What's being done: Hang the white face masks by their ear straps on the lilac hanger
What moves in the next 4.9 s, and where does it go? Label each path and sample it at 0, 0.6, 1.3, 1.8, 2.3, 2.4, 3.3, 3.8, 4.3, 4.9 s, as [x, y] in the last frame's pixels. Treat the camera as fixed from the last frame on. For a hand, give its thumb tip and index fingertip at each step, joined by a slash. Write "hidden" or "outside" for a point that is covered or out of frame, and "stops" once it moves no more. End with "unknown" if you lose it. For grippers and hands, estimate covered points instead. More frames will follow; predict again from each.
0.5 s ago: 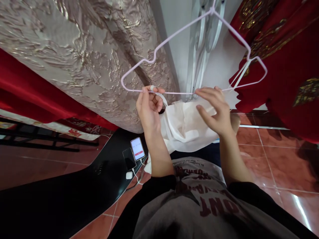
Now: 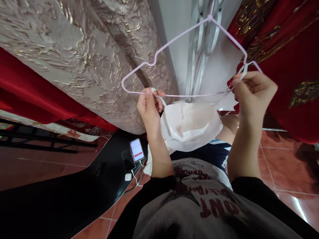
white face mask with straps: [191, 124] [203, 126] [179, 122] [188, 124] [185, 123] [185, 122] [189, 124] [188, 122] [184, 119] [191, 124]
lilac clothes hanger: [200, 64] [207, 61] [203, 64] [205, 65] [201, 62] [199, 62] [202, 63] [205, 62] [205, 63] [199, 63]
left hand: [146, 85]/[155, 96] [152, 85]/[159, 97] [130, 88]/[128, 82] [153, 65]/[160, 74] [150, 86]/[153, 90] [149, 87]/[154, 90] [150, 87]/[154, 92] [157, 92]/[162, 98] [122, 68]/[131, 63] [154, 83]/[161, 93]
right hand: [233, 78]/[234, 76] [268, 84]/[268, 78] [215, 97]/[216, 85] [211, 99]/[213, 89] [208, 101]/[210, 87] [207, 101]/[210, 86] [234, 80]/[248, 59] [198, 100]/[194, 94] [201, 101]/[196, 94] [224, 91]/[230, 79]

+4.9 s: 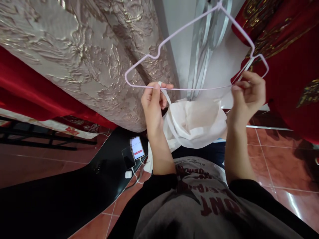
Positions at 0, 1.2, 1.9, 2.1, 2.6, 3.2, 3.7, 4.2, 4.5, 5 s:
white face mask with straps: [194, 122] [188, 123] [191, 121] [196, 124] [199, 121] [203, 119] [203, 117] [195, 122] [196, 122] [192, 121]
lilac clothes hanger: [206, 56] [205, 57] [216, 57] [215, 59] [213, 57] stops
left hand: [158, 79]/[164, 89] [155, 85]/[157, 89] [158, 70]/[159, 59] [146, 64]/[156, 67] [159, 81]/[164, 89] [157, 82]/[160, 91] [157, 81]/[160, 91] [158, 84]/[161, 91] [160, 84]/[163, 91] [160, 90]/[167, 97]
right hand: [230, 89]/[237, 76] [208, 94]/[210, 81] [219, 99]/[230, 78] [219, 99]/[228, 80] unknown

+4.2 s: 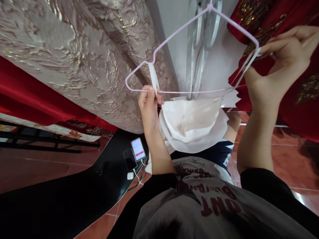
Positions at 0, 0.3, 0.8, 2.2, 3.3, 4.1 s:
white face mask with straps: [192, 122] [192, 123] [188, 122] [191, 123] [187, 125] [184, 124]
left hand: [153, 87]/[157, 94] [155, 87]/[159, 93] [155, 93]/[162, 100] [149, 84]/[157, 93] [153, 84]/[159, 93] [146, 65]/[147, 63]
right hand: [246, 63]/[253, 53] [241, 67]/[237, 63] [197, 95]/[193, 91] [232, 78]/[235, 79] [204, 95]/[206, 84] [202, 101]/[206, 90]

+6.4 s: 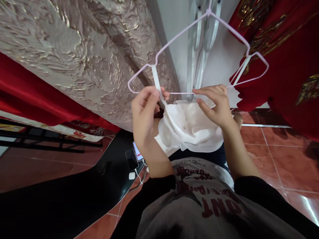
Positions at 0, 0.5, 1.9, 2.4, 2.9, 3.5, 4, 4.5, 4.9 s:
white face mask with straps: [190, 125] [177, 121] [192, 126] [184, 123] [185, 121] [187, 123] [202, 121] [192, 124] [193, 123]
left hand: [158, 85]/[165, 89] [134, 83]/[136, 83] [151, 83]/[159, 94] [138, 95]/[137, 91] [151, 71]/[149, 64] [145, 79]/[143, 79] [154, 85]/[158, 88] [154, 84]/[156, 90] [156, 85]/[159, 91]
right hand: [198, 100]/[192, 94] [195, 103]/[189, 93] [224, 89]/[221, 82] [220, 94]/[211, 89] [214, 98]/[212, 88] [207, 102]/[209, 89] [251, 91]/[273, 70] [226, 81]/[242, 63] [214, 95]/[212, 85]

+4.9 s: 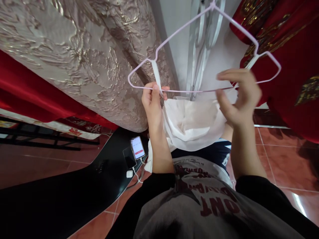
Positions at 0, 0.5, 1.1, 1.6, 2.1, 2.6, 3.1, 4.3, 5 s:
white face mask with straps: [193, 122] [190, 124] [178, 120] [190, 123] [199, 119] [189, 125] [178, 123] [188, 123] [208, 119]
left hand: [156, 83]/[159, 89] [160, 92]/[166, 99] [135, 83]/[143, 85] [147, 83]/[154, 92] [146, 83]/[154, 93] [152, 84]/[158, 92] [127, 93]/[126, 90] [147, 77]/[146, 79] [157, 83]/[156, 87]
right hand: [215, 94]/[213, 83] [201, 99]/[194, 92] [201, 101]/[194, 92] [237, 80]/[238, 77] [286, 52]/[303, 37] [209, 96]/[213, 86] [210, 102]/[213, 93] [205, 102]/[208, 93] [269, 79]/[285, 60]

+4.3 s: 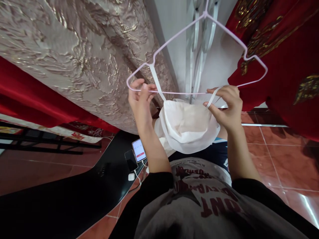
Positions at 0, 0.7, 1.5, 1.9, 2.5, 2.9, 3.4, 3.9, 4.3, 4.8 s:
white face mask with straps: [188, 124] [208, 120] [193, 124] [187, 122] [189, 125] [176, 121] [182, 122] [189, 122] [190, 122] [203, 124]
lilac clothes hanger: [201, 60] [206, 60] [200, 60] [203, 60] [202, 60] [203, 60] [198, 59] [194, 60] [197, 59] [207, 59]
left hand: [146, 81]/[145, 83] [156, 86]/[155, 90] [163, 90]/[163, 93] [167, 98]/[167, 97] [146, 71]/[161, 71] [136, 81]/[133, 79] [145, 88]/[151, 89] [151, 87]/[156, 93] [152, 87]/[157, 94] [157, 89]/[162, 95]
right hand: [203, 103]/[206, 94] [265, 79]/[280, 60] [198, 101]/[194, 92] [193, 102]/[190, 92] [197, 102]/[193, 95] [195, 103]/[192, 93] [192, 105]/[187, 94] [242, 82]/[235, 77] [242, 62]/[237, 58] [275, 76]/[275, 71]

